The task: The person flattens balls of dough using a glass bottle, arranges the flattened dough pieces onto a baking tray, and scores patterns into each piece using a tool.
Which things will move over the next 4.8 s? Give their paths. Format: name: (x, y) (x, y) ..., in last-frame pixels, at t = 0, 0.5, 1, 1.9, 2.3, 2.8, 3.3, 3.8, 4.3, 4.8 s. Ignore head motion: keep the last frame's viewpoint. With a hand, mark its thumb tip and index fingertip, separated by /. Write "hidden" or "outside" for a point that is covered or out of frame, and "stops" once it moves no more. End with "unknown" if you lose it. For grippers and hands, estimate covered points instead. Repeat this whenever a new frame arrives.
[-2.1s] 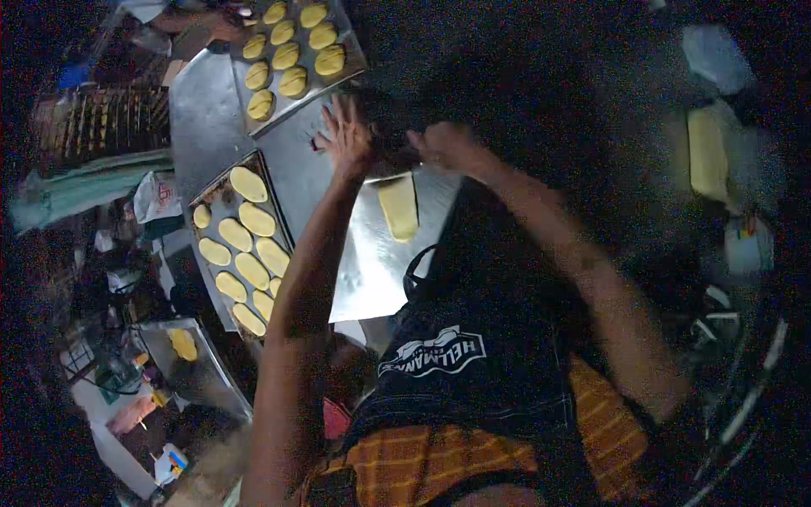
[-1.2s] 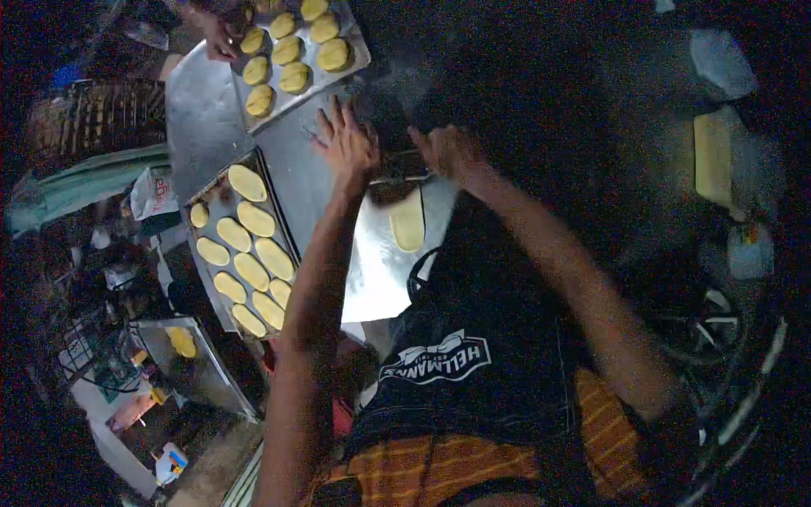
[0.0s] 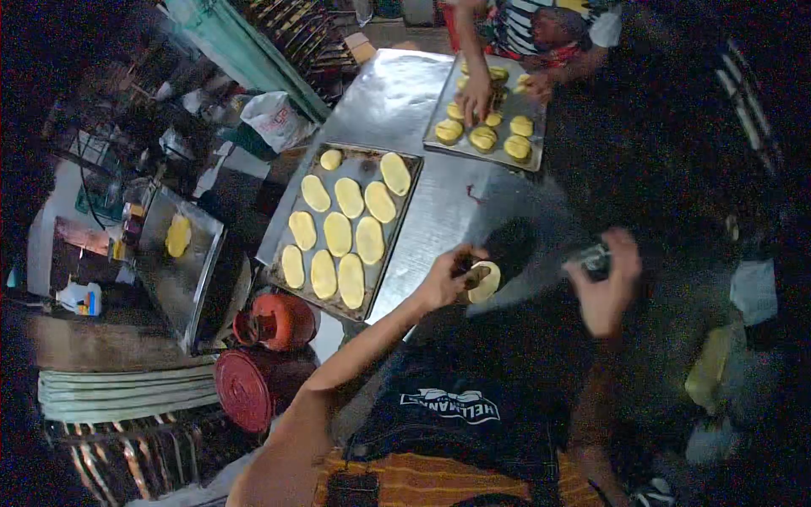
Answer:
clear glass bottle: (590, 260) hidden hidden (569, 289) (541, 293) (508, 260) (508, 274) (512, 253) (503, 278) (511, 254)
yellow dough piece: (483, 281) (372, 186) (359, 166) stops
yellow dough piece: (331, 158) (331, 158) (330, 159) (498, 257) (505, 263) stops
left hand: (484, 276)/(486, 260) (357, 165)/(357, 157) (338, 160)/(333, 147) (505, 266)/(499, 247) (508, 275)/(503, 253) (500, 233)/(500, 210) (490, 267)/(491, 249) (499, 234)/(494, 207) (483, 269)/(484, 253) (496, 241)/(496, 219)
right hand: (577, 266)/(609, 235) (371, 197)/(372, 199) (394, 205)/(398, 203) (575, 326)/(586, 315) (541, 325)/(554, 316) (516, 286)/(533, 277) (514, 292)/(529, 279) (528, 260)/(532, 271) (513, 285)/(528, 280) (528, 255)/(533, 258)

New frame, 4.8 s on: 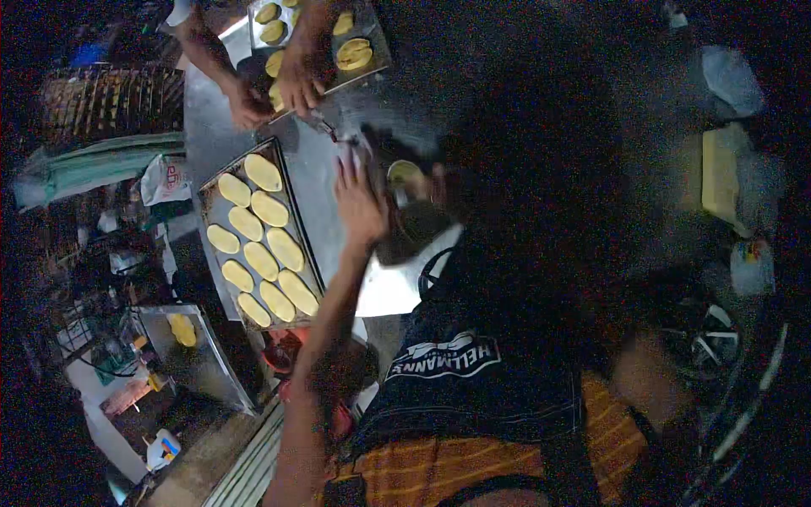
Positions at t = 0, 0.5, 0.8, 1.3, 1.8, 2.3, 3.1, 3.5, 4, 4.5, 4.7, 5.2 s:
clear glass bottle: (403, 188) (417, 200) (492, 133) (478, 148) stops
yellow dough piece: (407, 193) (407, 193) (407, 185) (397, 232) (236, 224) (215, 210) stops
small scoring blade: hidden hidden hidden hidden hidden hidden (322, 150) (315, 326) (297, 345) (282, 309) (276, 293) (281, 286)
left hand: (382, 180)/(367, 157) (385, 218)/(361, 188) (411, 191)/(389, 164) (382, 230)/(374, 215) (206, 228)/(203, 224) (195, 262)/(186, 258) (317, 372)/(304, 362) (315, 343)/(314, 332) (301, 352)/(303, 348) (271, 323)/(267, 315) (268, 305)/(264, 296) (271, 301)/(269, 292)
right hand: (426, 172)/(438, 167) (458, 213)/(447, 192) (487, 131)/(495, 113) (434, 207)/(449, 158) (233, 235)/(235, 230) (256, 210)/(256, 208) (326, 139)/(326, 136) (323, 317)/(318, 310) (309, 356)/(312, 356) (288, 318)/(297, 316) (282, 301)/(290, 297) (286, 295)/(293, 289)

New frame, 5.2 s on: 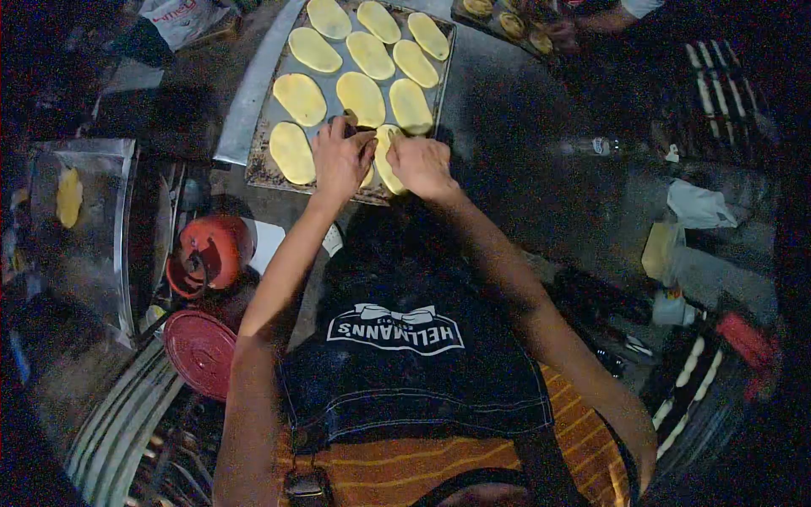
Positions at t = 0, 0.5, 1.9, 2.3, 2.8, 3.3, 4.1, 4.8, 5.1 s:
small scoring blade: (392, 137) (394, 147) (388, 178) (399, 194) (399, 135) (397, 139) (408, 171) (410, 201) (371, 161)
left hand: (372, 144)/(371, 134) (367, 143)/(369, 131) (367, 144)/(367, 139) (370, 143)/(369, 133) (386, 146)/(378, 132) (384, 145)/(375, 132) (389, 175)/(379, 150) (388, 184)/(375, 158) (338, 157)/(328, 139)
right hand: (395, 150)/(404, 150) (393, 159)/(401, 161) (387, 184)/(398, 185) (399, 199)/(408, 200) (406, 144)/(411, 141) (405, 151)/(412, 146) (410, 176)/(418, 173) (418, 207)/(426, 207) (375, 173)/(383, 175)

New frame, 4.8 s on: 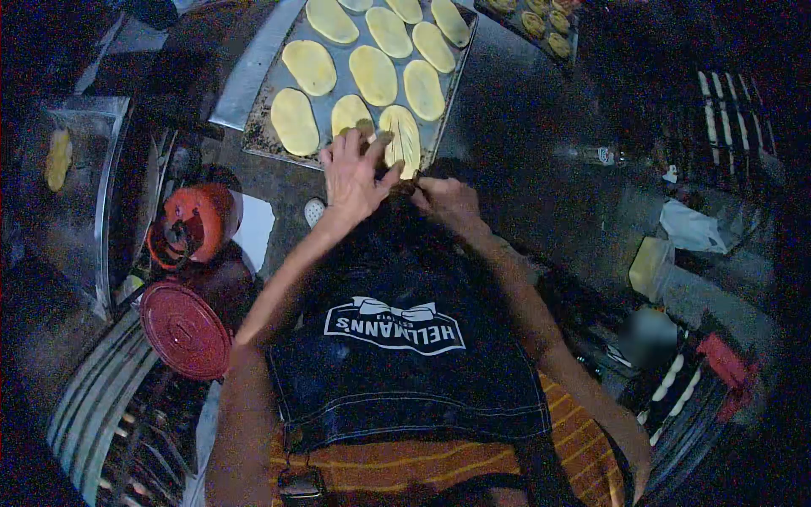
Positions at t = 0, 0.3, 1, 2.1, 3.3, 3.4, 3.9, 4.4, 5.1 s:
small scoring blade: (413, 185) (379, 139) (360, 127) (351, 149) (358, 116) (359, 113) (363, 126) (370, 161) (330, 135)
left hand: (395, 165)/(384, 135) (345, 130)/(337, 110) (325, 117)/(324, 106) (323, 116)/(322, 110) (344, 114)/(332, 102) (343, 116)/(332, 103) (338, 140)/(331, 122) unknown
right hand: (422, 193)/(429, 194) (382, 151)/(390, 155) (356, 139)/(368, 142) (348, 154)/(360, 161) (368, 123)/(378, 121) (365, 124)/(376, 123) (374, 143)/(382, 140) (369, 158)/(382, 156) (338, 147)/(350, 152)

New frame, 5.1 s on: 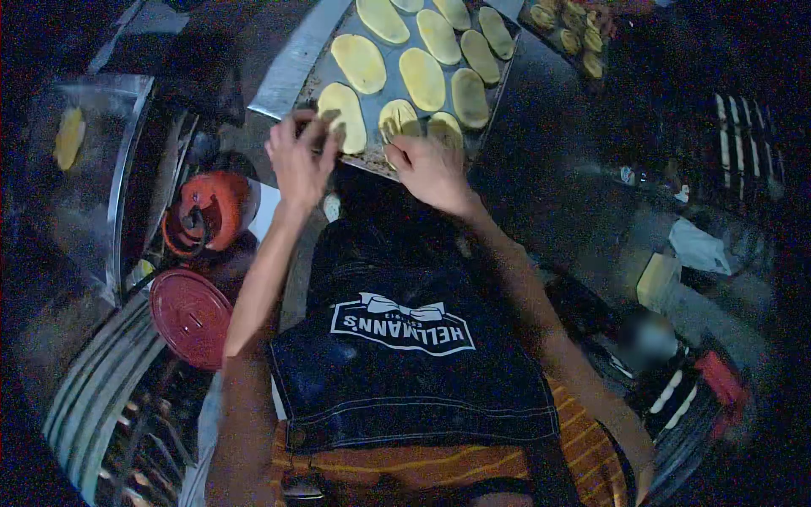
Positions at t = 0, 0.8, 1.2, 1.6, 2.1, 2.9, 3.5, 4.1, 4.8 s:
small scoring blade: (385, 137) (356, 138) (332, 93) (327, 116) (333, 140) (344, 91) (350, 118) (358, 140) (341, 147)
left hand: (340, 133)/(333, 116) (320, 91)/(319, 83) (318, 94)/(319, 87) (318, 91)/(319, 86) (317, 93)/(317, 87) (313, 92)/(313, 86) (314, 95)/(312, 91) (310, 91)/(309, 88) (311, 87)/(310, 82)
right hand: (394, 150)/(402, 156) (352, 136)/(365, 138) (331, 102)/(340, 107) (326, 120)/(341, 125) (334, 152)/(350, 156) (353, 103)/(362, 100) (355, 121)/(371, 118) (366, 141)/(377, 137) (350, 154)/(362, 155)

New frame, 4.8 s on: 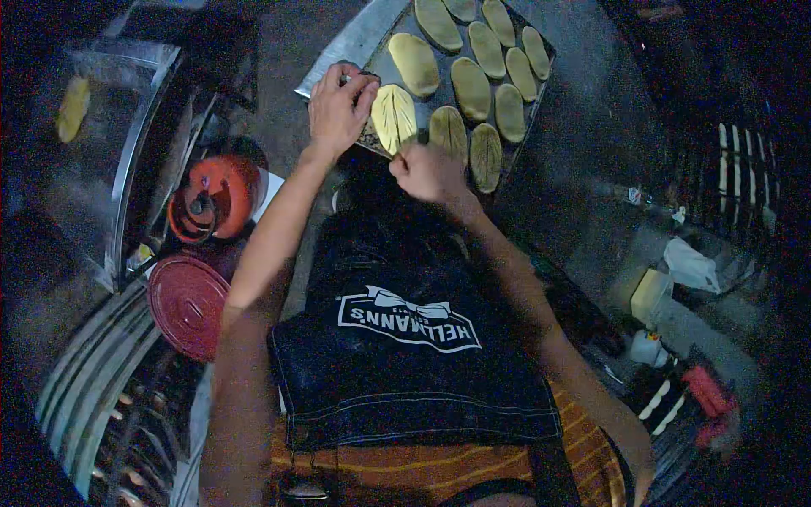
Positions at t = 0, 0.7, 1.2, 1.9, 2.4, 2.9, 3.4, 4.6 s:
small scoring blade: (397, 155) (486, 93) (434, 65) (421, 78) (403, 42) (401, 59) (410, 78) (421, 43)
left hand: (374, 88)/(371, 82) (374, 79)/(369, 75) (396, 46)/(388, 40) stops
right hand: (406, 163)/(416, 165) (485, 109)/(482, 121) (435, 79)/(439, 85) (426, 84)/(437, 83) (406, 51)/(412, 59) (403, 59)/(411, 67) (410, 85)/(421, 89) (434, 55)/(439, 51)

